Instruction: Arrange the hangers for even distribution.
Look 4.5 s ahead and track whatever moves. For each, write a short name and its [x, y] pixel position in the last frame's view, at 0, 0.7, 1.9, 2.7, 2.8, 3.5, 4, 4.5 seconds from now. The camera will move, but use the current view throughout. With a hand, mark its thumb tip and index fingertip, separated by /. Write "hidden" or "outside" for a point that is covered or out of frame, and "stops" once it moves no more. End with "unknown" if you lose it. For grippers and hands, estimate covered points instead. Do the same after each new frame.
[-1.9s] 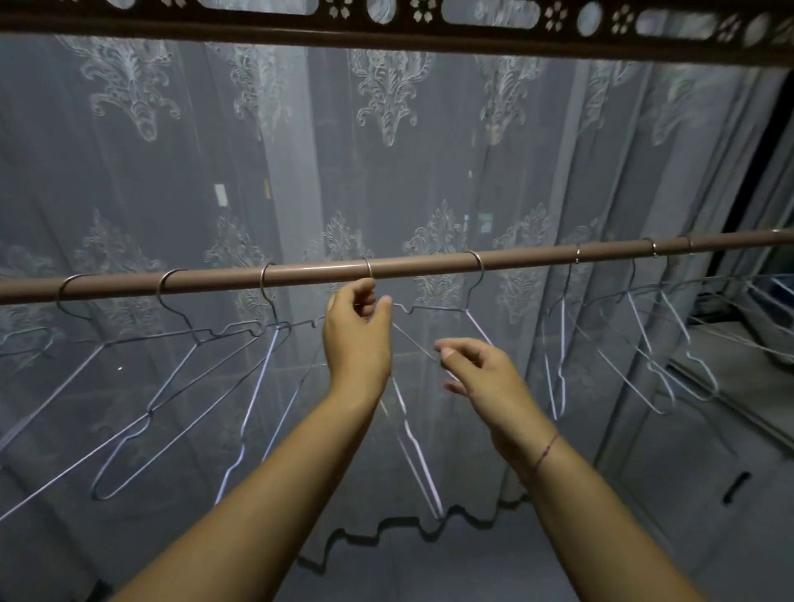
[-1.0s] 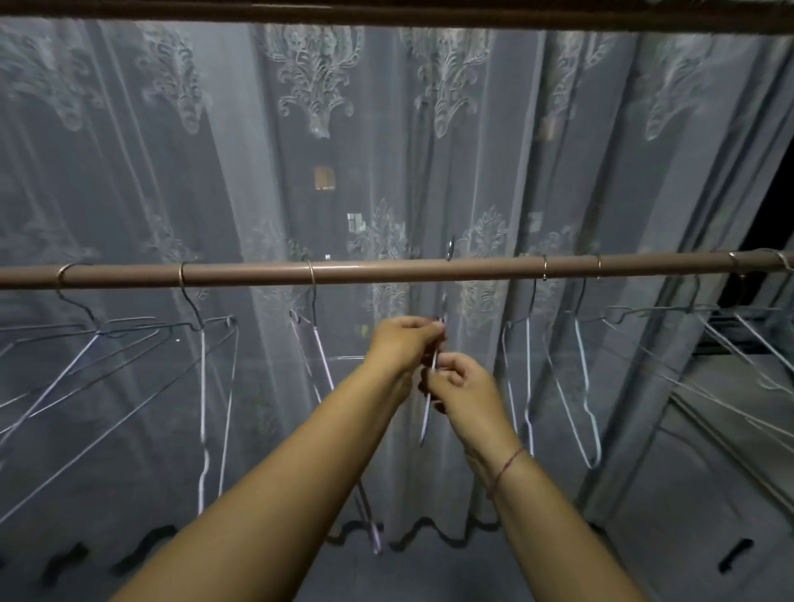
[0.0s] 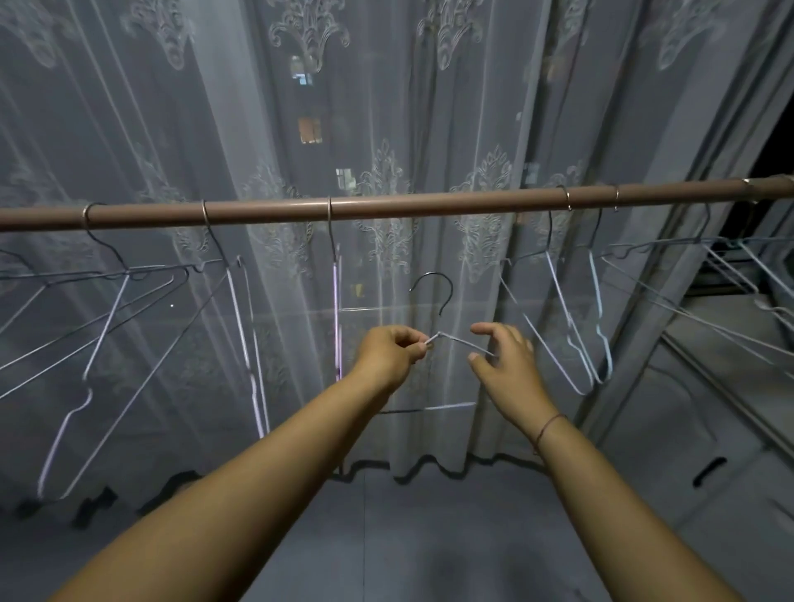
small pale lavender wire hanger: [437, 370] [481, 330] [489, 289] [469, 306] stops
small pale blue-white wire hanger: [550, 310] [550, 310] [550, 310] [501, 302] [492, 324] [490, 373] [542, 363] [563, 305]
left hand: [428, 344]/[434, 343] [484, 322]/[489, 322] [498, 250]/[491, 234] [543, 256]/[547, 247] [534, 284]/[544, 277] [482, 356]/[504, 357] [530, 331]/[522, 325] [578, 261]/[580, 259]
right hand: [471, 352]/[468, 328] [511, 347]/[498, 358] [570, 294]/[561, 282] [558, 282]/[548, 285] [554, 294]/[538, 305] [550, 362]/[539, 354] [604, 368]/[594, 376] [591, 301]/[580, 302]

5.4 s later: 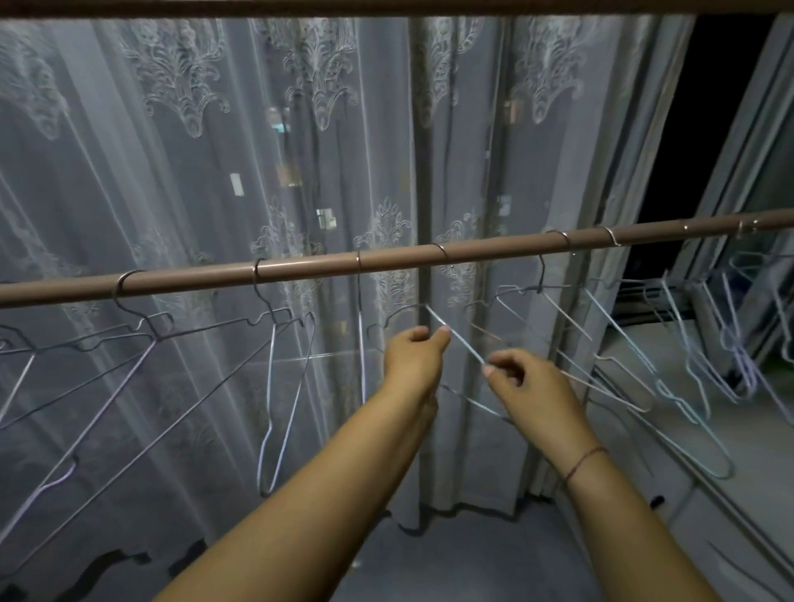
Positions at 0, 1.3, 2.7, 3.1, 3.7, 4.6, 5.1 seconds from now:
small light blue wire hanger: [453, 354] [483, 430] [460, 355] [472, 364] stops
small pale pink wire hanger: [564, 341] [564, 341] [564, 341] [566, 350] [525, 373] [603, 452] [614, 367]
left hand: [450, 327]/[442, 330] [455, 414]/[471, 418] [496, 304]/[488, 290] [566, 320]/[569, 323] [527, 355]/[528, 344] [551, 390]/[537, 381] [584, 301]/[583, 297]
right hand: [485, 366]/[483, 359] [525, 416]/[523, 426] [563, 323]/[556, 309] [572, 367]/[572, 359] [554, 357]/[544, 351] [609, 430]/[597, 429] [595, 324]/[582, 317]

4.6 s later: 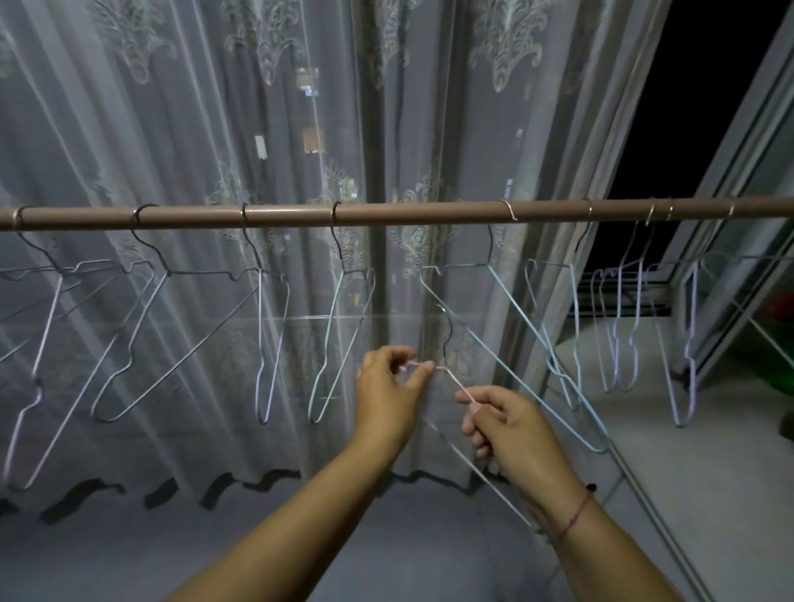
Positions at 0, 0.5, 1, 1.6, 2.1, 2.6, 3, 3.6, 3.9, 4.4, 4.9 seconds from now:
small pale pink wire hanger: [459, 422] [462, 339] [424, 324] [417, 318] stops
large turquoise wire hanger: [511, 341] [511, 341] [511, 341] [517, 336] [495, 368] [481, 418] [500, 447] [557, 446] [547, 391] [506, 354] [520, 331]
left hand: [427, 360]/[418, 351] [455, 272]/[459, 269] [425, 268]/[412, 260] [513, 294]/[522, 292] [492, 301]/[505, 299] [477, 398]/[492, 397] [473, 407]/[485, 407] [551, 377]/[555, 384] [540, 311]/[544, 316] [503, 276]/[509, 280] [557, 242]/[524, 217]
right hand: [472, 402]/[455, 399] [456, 296]/[436, 286] [439, 300]/[436, 284] [531, 339]/[515, 335] [515, 324]/[503, 317] [519, 388]/[513, 363] [529, 419]/[523, 426] [543, 401]/[534, 393] [537, 366]/[521, 352] [500, 316]/[484, 303] [658, 288]/[651, 270]

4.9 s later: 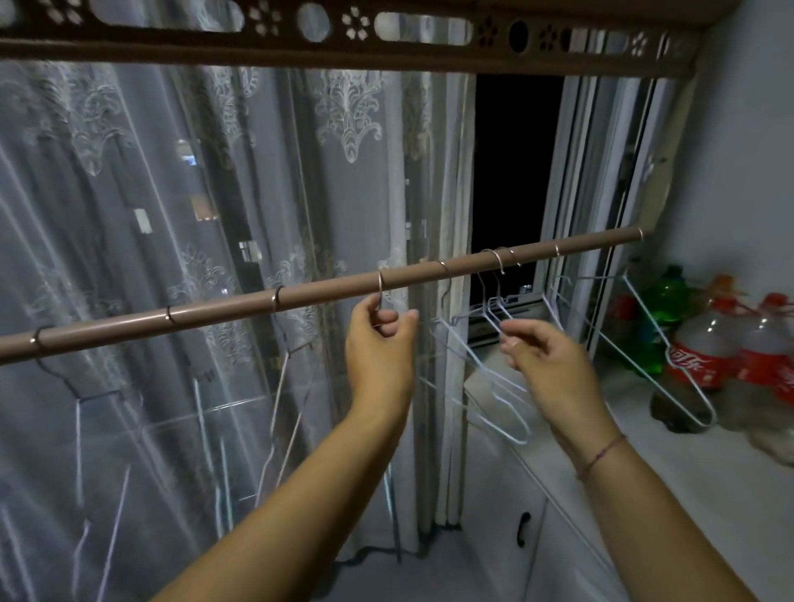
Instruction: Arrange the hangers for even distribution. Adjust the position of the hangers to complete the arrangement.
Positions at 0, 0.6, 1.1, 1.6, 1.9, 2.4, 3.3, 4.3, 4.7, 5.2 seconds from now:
lavender wire hanger: [496, 354] [546, 347] [512, 338] [475, 372] [478, 394] [497, 415] [570, 364] [528, 344] [548, 348] [548, 348]
lavender wire hanger: [519, 354] [519, 354] [519, 354] [519, 354] [519, 354] [519, 354] [519, 354] [519, 354] [511, 358] [502, 342]
left hand: [409, 308]/[378, 286] [502, 313]/[491, 311] [474, 301]/[481, 296] [447, 329]/[450, 326] [465, 369]/[475, 374] [470, 390]/[489, 396] [537, 339]/[543, 355] [473, 323]/[469, 326] [518, 303]/[500, 298] [504, 303]/[500, 296]
right hand: [506, 335]/[497, 319] [517, 348]/[505, 334] [485, 325]/[469, 320] [484, 332]/[470, 332] [490, 355]/[486, 329] [503, 379]/[489, 378] [572, 365]/[552, 360] [513, 336]/[493, 326] [527, 348]/[526, 356] [513, 323]/[513, 342]

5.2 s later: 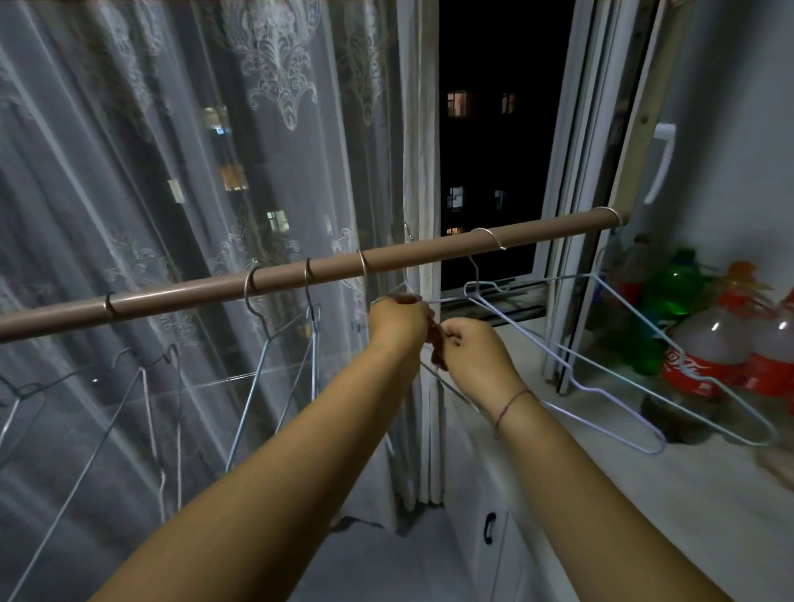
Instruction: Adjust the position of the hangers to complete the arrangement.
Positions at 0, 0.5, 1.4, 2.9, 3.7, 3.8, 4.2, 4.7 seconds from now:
lavender wire hanger: [428, 348] [432, 428] [452, 468] [445, 362] [425, 334] stops
large purple wire hanger: [527, 360] [527, 360] [527, 360] [527, 360] [594, 324] [586, 320] [580, 420] [583, 473]
left hand: [424, 304]/[424, 295] [432, 410]/[439, 403] [447, 444]/[431, 439] [444, 298]/[427, 279] [514, 291]/[522, 281] [507, 286]/[508, 278] [549, 380]/[544, 363] [524, 449]/[551, 453]
right hand: [431, 329]/[429, 352] [449, 394]/[440, 389] [487, 458]/[482, 471] [495, 319]/[484, 305] [549, 323]/[535, 333] [550, 317]/[534, 331] [580, 362]/[566, 361] [588, 444]/[573, 440]

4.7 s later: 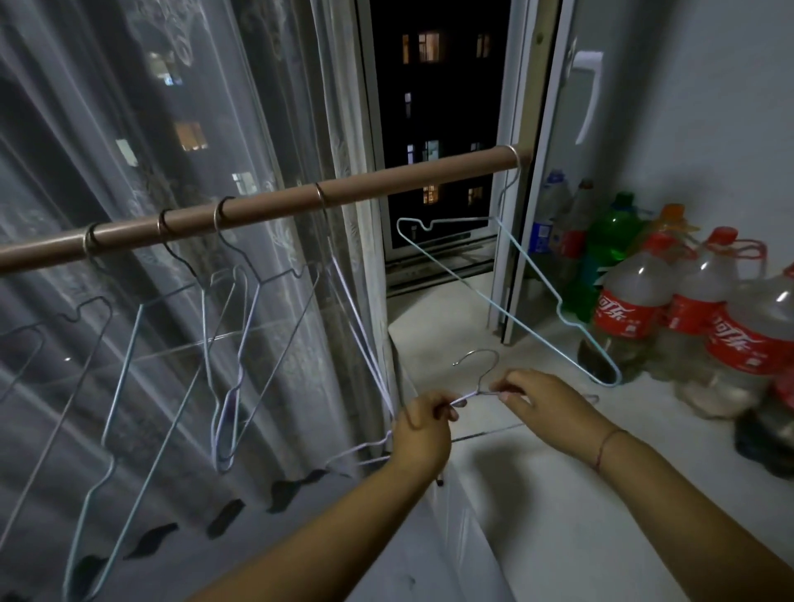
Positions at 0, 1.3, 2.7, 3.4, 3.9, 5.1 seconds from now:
large turquoise wire hanger: [134, 416] [134, 416] [134, 416] [134, 416] [134, 416] [117, 360]
large purple wire hanger: [471, 420] [440, 299] [477, 302] [480, 303] [470, 312] [425, 305]
large mint wire hanger: [515, 285] [515, 285] [539, 279] [553, 275] [524, 288] [472, 282]
left hand: [439, 399]/[465, 402] [424, 237]/[416, 228] [451, 246]/[457, 251] [454, 246]/[459, 250] [432, 256]/[438, 258] [114, 324]/[114, 330]
right hand: [500, 391]/[489, 388] [473, 234]/[464, 229] [541, 246]/[531, 250] [550, 240]/[540, 247] [536, 249]/[527, 256] [247, 314]/[238, 316]

